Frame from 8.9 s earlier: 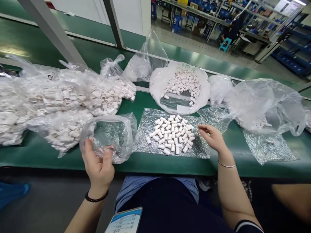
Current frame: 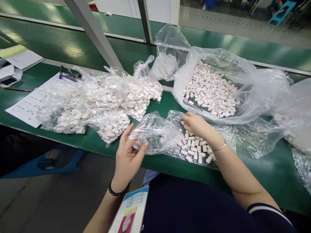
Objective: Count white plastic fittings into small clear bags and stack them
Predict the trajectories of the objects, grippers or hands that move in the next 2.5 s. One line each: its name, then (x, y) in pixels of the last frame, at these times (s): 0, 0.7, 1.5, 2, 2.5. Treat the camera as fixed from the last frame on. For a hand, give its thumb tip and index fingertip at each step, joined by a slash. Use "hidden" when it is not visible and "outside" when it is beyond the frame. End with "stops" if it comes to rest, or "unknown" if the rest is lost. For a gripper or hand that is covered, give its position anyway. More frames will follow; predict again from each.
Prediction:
white plastic fitting: (183, 122) (171, 123) (152, 123) stops
white plastic fitting: hidden hidden hidden (158, 131) (150, 135)
left hand: (146, 142)/(143, 133) (154, 147)/(144, 129) (151, 141)/(138, 127) (153, 141)/(144, 127) (151, 141)/(141, 128)
right hand: (185, 123)/(182, 122) (166, 128)/(161, 123) (182, 132)/(178, 135) (167, 129)/(161, 129) (177, 136)/(175, 139)

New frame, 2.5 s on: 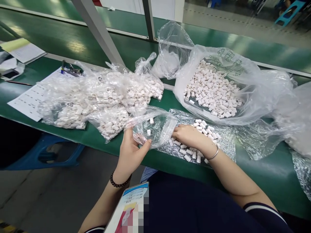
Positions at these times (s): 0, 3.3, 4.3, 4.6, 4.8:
right hand: (176, 135)/(174, 138) (202, 118)/(196, 119) (197, 129)/(190, 131) (197, 128)/(193, 130) (187, 127)/(181, 128)

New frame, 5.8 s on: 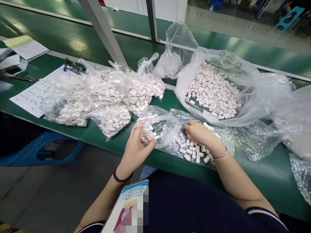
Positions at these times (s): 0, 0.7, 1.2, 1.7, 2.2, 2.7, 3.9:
right hand: (191, 132)/(187, 133) (182, 136)/(180, 139) (181, 135)/(179, 140) (171, 137)/(170, 142) (184, 149)/(182, 149) (182, 144)/(180, 146) (192, 142)/(186, 146)

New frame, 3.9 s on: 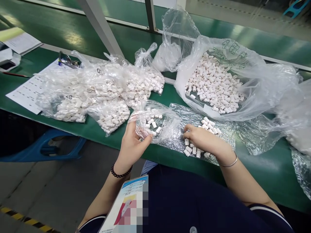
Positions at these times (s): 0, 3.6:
left hand: (150, 133)/(145, 122) (155, 132)/(144, 115)
right hand: (192, 137)/(187, 141) (196, 126)/(192, 125)

